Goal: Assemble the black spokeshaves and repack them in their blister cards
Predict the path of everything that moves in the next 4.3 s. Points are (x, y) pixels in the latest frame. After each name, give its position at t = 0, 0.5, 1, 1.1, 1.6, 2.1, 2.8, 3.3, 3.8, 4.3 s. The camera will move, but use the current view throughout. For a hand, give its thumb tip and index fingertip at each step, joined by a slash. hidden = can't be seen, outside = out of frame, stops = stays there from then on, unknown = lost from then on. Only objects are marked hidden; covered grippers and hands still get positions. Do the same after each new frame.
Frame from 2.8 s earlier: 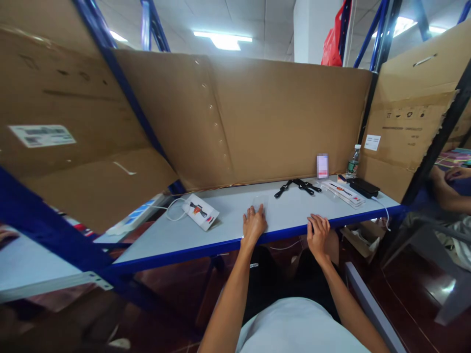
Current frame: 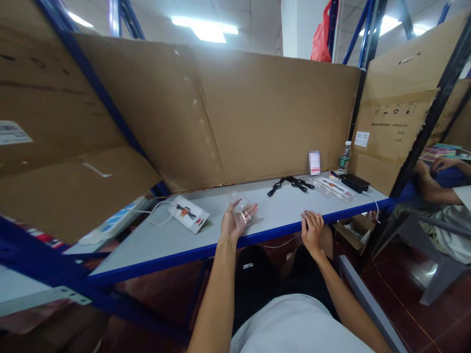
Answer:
clear plastic blister shell: (242, 215) (243, 220) (240, 213) (240, 214) (246, 224) (267, 230) (268, 230) (279, 246) (299, 244) (304, 247)
black spokeshave: (277, 186) (277, 186) (276, 185) (274, 188) (282, 211) (266, 219) (269, 226) (300, 214) (304, 239) (301, 240)
left hand: (234, 200)/(244, 200) (227, 205)/(242, 200) (228, 208)/(241, 202) (228, 207)/(242, 201) (235, 213)/(246, 206) (258, 219)/(267, 212) (258, 223)/(268, 216) (267, 212)/(278, 206) (295, 222)/(309, 224) (296, 226)/(311, 228)
right hand: (304, 220)/(300, 216) (295, 207)/(292, 209) (270, 197)/(270, 192) (275, 201)/(273, 195) (292, 220)/(294, 218) (276, 234)/(279, 232) (279, 244)/(279, 235) (329, 207)/(326, 211) (317, 209)/(317, 214) (320, 208)/(317, 208)

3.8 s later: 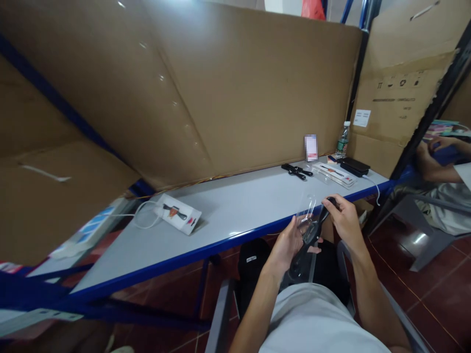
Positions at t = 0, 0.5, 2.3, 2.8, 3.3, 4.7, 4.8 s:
clear plastic blister shell: (305, 238) (309, 240) (254, 214) (245, 208) (241, 210) stops
black spokeshave: (311, 233) (306, 233) (245, 207) (239, 207) stops
printed backing card with yellow reverse: (336, 174) (336, 174) (333, 168) (296, 201) (302, 227) (297, 232) (301, 231)
left hand: (298, 214)/(312, 215) (299, 217)/(315, 218) (231, 203)/(244, 196) (221, 207)/(236, 196) (218, 209)/(235, 196) stops
right hand: (323, 200)/(321, 205) (324, 198)/(320, 198) (346, 191)/(347, 186) (320, 221)/(310, 208) (327, 244)/(314, 221) (325, 256)/(308, 224) (331, 254)/(315, 223)

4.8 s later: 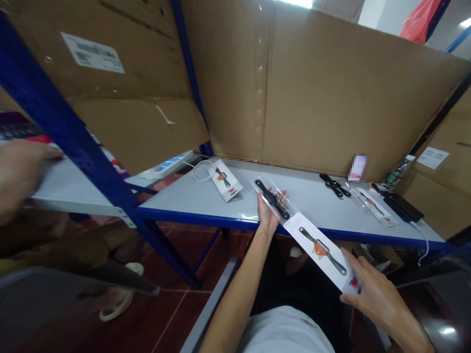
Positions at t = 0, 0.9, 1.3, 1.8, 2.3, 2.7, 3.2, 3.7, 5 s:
black spokeshave: (272, 199) (269, 197) (264, 187) (268, 186) (268, 187) (268, 186) (275, 187) stops
printed backing card with yellow reverse: (322, 251) (300, 232) (288, 222) (290, 228) stops
left hand: (258, 192)/(270, 190) (257, 191)/(269, 189) (259, 191)/(273, 190) (263, 189)/(276, 190) (263, 190)/(276, 192) (263, 189)/(275, 191) (270, 189)/(282, 192) (269, 189)/(280, 192) (269, 190)/(286, 191)
right hand: (349, 295)/(340, 250) (317, 269)/(317, 235) (296, 251)/(303, 227) (307, 268)/(304, 258) (303, 268)/(300, 256) (299, 267)/(300, 256) (287, 276)/(302, 222) (290, 275)/(300, 224) (290, 267)/(298, 223)

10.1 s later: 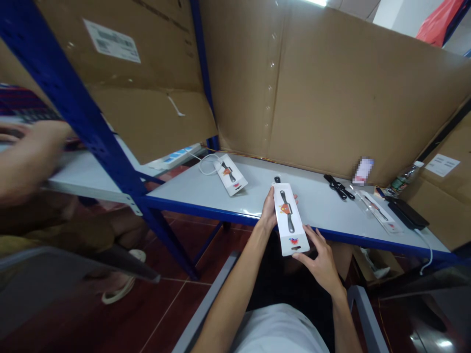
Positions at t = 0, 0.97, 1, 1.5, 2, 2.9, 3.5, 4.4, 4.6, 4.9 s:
printed backing card with yellow reverse: (289, 217) (290, 216) (290, 216) (290, 216) (292, 212) (296, 205) (310, 215) (293, 200) (270, 184) (262, 176)
left hand: (275, 186)/(290, 189) (275, 186)/(290, 189) (275, 185)/(290, 189) (274, 186)/(290, 189) (281, 186)/(295, 189) (292, 189)/(300, 196) (302, 194)/(303, 191) (290, 195)/(285, 183) stops
right hand: (294, 252)/(301, 225) (295, 250)/(301, 226) (295, 250)/(301, 227) (295, 250)/(300, 227) (295, 249)/(303, 232) (308, 238)/(308, 233) (323, 236)/(326, 230) (314, 208)/(309, 207) (298, 198)/(293, 195) (343, 212)/(337, 211)

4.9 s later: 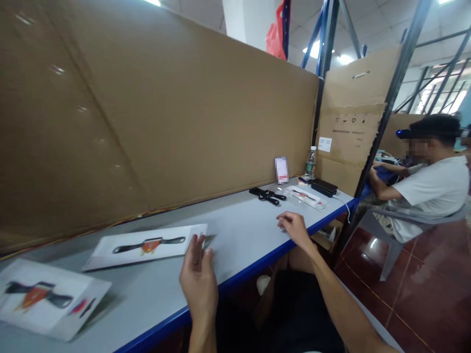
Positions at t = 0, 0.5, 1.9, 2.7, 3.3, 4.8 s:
clear plastic blister shell: (299, 197) (299, 197) (259, 207) (221, 260) (232, 259) (232, 262)
black spokeshave: (265, 196) (265, 196) (265, 196) (265, 196) (269, 204) (223, 243)
left hand: (211, 245)/(196, 234) (217, 243)/(210, 230) (220, 240)/(222, 231) (201, 239)/(207, 235) (202, 237)/(217, 225) (203, 239)/(218, 229)
right hand: (281, 217)/(275, 220) (306, 204)/(309, 197) (280, 230)/(273, 236) (277, 207)/(276, 205) (275, 210)/(278, 215) (229, 264)/(220, 256)

